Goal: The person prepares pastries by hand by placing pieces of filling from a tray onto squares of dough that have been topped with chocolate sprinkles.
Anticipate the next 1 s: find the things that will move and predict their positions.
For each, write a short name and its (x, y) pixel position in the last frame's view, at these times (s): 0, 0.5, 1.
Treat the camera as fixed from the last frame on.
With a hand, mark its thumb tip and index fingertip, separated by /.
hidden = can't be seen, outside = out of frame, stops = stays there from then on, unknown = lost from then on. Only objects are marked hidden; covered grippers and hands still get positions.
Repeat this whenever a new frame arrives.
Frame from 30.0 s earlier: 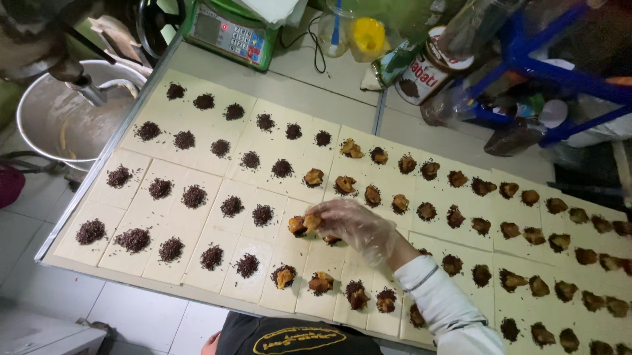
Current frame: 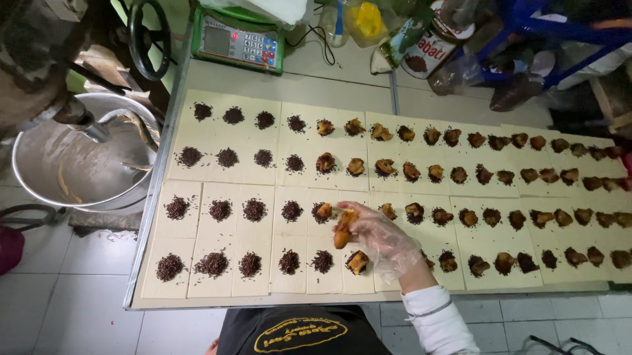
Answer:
long golden filling piece: (344, 228) (341, 242) (337, 246)
right hand: (345, 226)/(334, 206) (345, 231)/(335, 232) (343, 247)/(335, 237)

